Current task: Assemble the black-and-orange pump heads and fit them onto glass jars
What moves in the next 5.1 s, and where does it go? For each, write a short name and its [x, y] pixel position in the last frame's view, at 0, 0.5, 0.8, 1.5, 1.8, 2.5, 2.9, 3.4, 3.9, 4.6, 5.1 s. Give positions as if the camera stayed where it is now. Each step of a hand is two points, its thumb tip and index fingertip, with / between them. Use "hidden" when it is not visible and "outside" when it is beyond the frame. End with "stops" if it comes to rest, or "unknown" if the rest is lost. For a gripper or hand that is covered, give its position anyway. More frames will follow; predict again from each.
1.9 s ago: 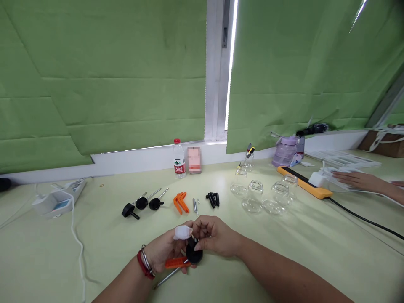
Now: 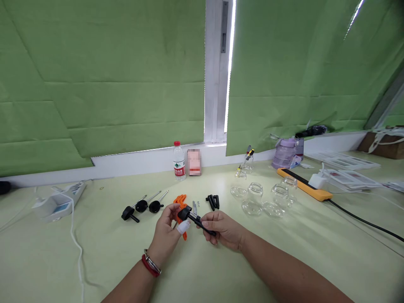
black pump head with orange lever and spout: [185, 215] [183, 220] [183, 223] [181, 220] stops
left hand: [188, 220]/[181, 206] [190, 221]/[186, 207] [194, 224]/[189, 212] [191, 220]/[186, 211] [191, 221]/[185, 208] [191, 222]/[184, 207] [193, 224]/[185, 208] [192, 224]/[185, 208] [192, 224]/[186, 209] stops
right hand: [203, 222]/[199, 228] [199, 228]/[199, 224] [198, 231]/[198, 226] [199, 228]/[196, 228] [199, 230]/[197, 230] [203, 223]/[201, 226] [204, 223]/[203, 226] [203, 225]/[202, 228] stops

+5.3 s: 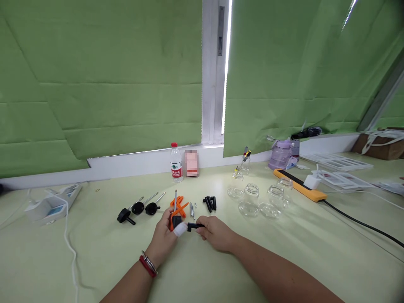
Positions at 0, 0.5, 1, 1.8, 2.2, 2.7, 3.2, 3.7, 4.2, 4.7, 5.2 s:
black pump head with orange lever and spout: [177, 222] [175, 229] [175, 232] [172, 232] [170, 232] [155, 226] [137, 212] [147, 212] stops
black pump head with metal tube: [151, 209] [152, 209] [148, 213] [140, 210] [138, 209] [128, 205] [128, 207] [143, 205] [155, 208] [151, 207] [149, 207]
black pump head with metal tube: [124, 215] [124, 215] [123, 217] [111, 217] stops
black pump head with metal tube: [138, 208] [138, 208] [135, 209] hidden hidden hidden hidden [121, 219] stops
left hand: [185, 221]/[182, 210] [153, 214]/[150, 201] [150, 214]/[145, 207] [140, 214]/[137, 211] [139, 213]/[136, 211] [129, 212]/[124, 205] [134, 213]/[126, 201] [145, 210]/[144, 198] [156, 215]/[156, 202] [150, 205]/[150, 202] [149, 205]/[152, 201]
right hand: [199, 229]/[199, 234] [200, 231]/[199, 236] [200, 233]/[200, 236] [197, 232]/[197, 236] [196, 233]/[197, 236] [179, 227]/[182, 231] [161, 219]/[165, 220] [176, 211]/[177, 212] [187, 212]/[189, 216] [174, 215]/[177, 215] [176, 215]/[178, 216]

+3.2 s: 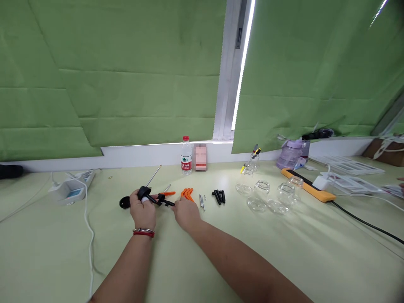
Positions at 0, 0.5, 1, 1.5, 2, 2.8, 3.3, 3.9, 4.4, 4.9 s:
black pump head with orange lever and spout: [153, 199] [163, 199] stops
black pump head with metal tube: [144, 194] [158, 193] [170, 196] [166, 195] [164, 195] [177, 200] [184, 203] [188, 204] [188, 206] [190, 207]
orange plastic lever: [189, 194] [189, 194] [189, 194] [189, 193] [189, 193] [209, 192] [216, 196] [216, 199] [214, 200] [212, 205]
left hand: [149, 199]/[141, 188] [160, 197]/[158, 186] [170, 203]/[170, 191] [164, 194]/[164, 191] [163, 194]/[166, 190] [181, 199]/[180, 195] [188, 203]/[187, 196] [191, 205]/[191, 197] [192, 207]/[193, 199] [195, 209]/[195, 200]
right hand: [173, 207]/[176, 209] [188, 201]/[188, 202] [197, 202]/[198, 206] [185, 204]/[188, 205] [187, 205]/[188, 205] [214, 199]/[219, 207] [224, 203]/[225, 210] [222, 207]/[224, 215] [222, 208]/[223, 215] [221, 211]/[221, 218]

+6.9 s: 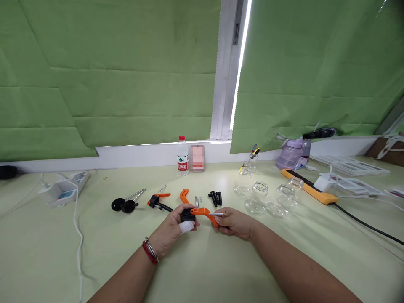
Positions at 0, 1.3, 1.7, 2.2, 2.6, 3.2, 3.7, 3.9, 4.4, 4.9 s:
black pump head with metal tube: [187, 217] [187, 217] [187, 216] [188, 218] [190, 222] [190, 226] [181, 213] [178, 211] [178, 212] [182, 214]
orange plastic lever: [206, 213] [204, 212] [203, 211] [201, 214] [200, 217] [198, 220] [188, 208] [186, 205] [186, 205] [190, 208]
small metal pin: hidden hidden hidden hidden hidden hidden hidden [200, 206] [201, 215] [197, 231]
left hand: [195, 223]/[195, 208] [195, 221]/[197, 208] [195, 220]/[197, 205] [196, 224]/[198, 210] [197, 228]/[199, 210] [190, 216]/[199, 216] [178, 202]/[187, 203] [176, 201]/[183, 200] [175, 200]/[183, 200] [181, 203]/[188, 202]
right hand: [213, 218]/[215, 224] [212, 217]/[213, 228] [211, 215]/[213, 229] [211, 216]/[211, 228] [210, 220]/[213, 227] [207, 224]/[212, 232] [206, 215]/[198, 209] [205, 220]/[196, 212] [205, 226]/[202, 230] [204, 236]/[197, 242]

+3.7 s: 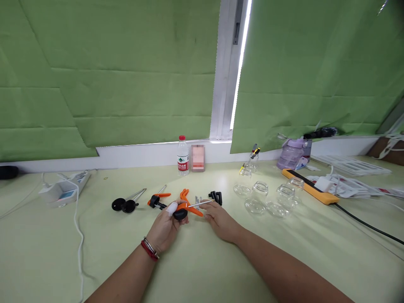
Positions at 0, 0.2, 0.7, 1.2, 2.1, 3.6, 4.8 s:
black pump head with metal tube: [181, 213] [178, 211] [177, 212] [182, 214] [188, 214] [193, 219] [195, 220]
orange plastic lever: [188, 208] [186, 205] [186, 205] [190, 208] [195, 208] [201, 214] [202, 217]
small metal pin: hidden [200, 206] [201, 215] [196, 230] [193, 236] [192, 200] [191, 210]
left hand: [177, 202]/[186, 203] [175, 201]/[183, 200] [175, 200]/[183, 200] [181, 203]/[188, 202] [186, 202]/[193, 204] [189, 205]/[200, 208] [190, 205]/[199, 213]
right hand: [206, 215]/[198, 209] [205, 220]/[196, 212] [205, 226]/[202, 230] [204, 236]/[197, 241] [200, 244]/[195, 246] [192, 194]/[192, 191] [196, 210]/[190, 212]

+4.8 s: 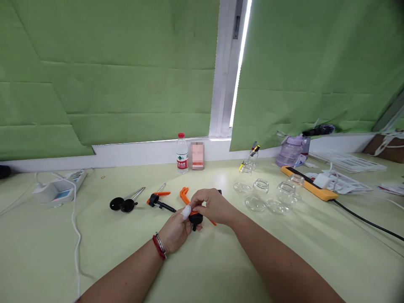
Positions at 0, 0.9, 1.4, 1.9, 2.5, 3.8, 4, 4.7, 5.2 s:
black pump head with metal tube: [196, 219] [198, 216] [196, 217] [188, 210] [182, 204] [179, 204] [178, 203] stops
orange plastic lever: [203, 215] [198, 212] [194, 210] [187, 203] [179, 200] [175, 202] [174, 201] [173, 201] [174, 193]
black plastic spout: hidden hidden hidden [220, 196] [215, 187] [201, 203] [200, 203] [198, 205] [191, 208]
left hand: [191, 204]/[199, 211] [193, 206]/[201, 212] [202, 215]/[204, 213] [194, 205]/[196, 206] [186, 199]/[189, 200] [191, 206]/[184, 197] [190, 205]/[183, 197] [189, 208]/[182, 197] [182, 204]/[173, 190]
right hand: [197, 209]/[191, 211] [203, 220]/[197, 219] [201, 216]/[196, 209] [221, 192]/[223, 194] [215, 191]/[214, 190] [201, 206]/[195, 205] [200, 206]/[195, 205] [198, 208]/[189, 207] [192, 212]/[184, 208]

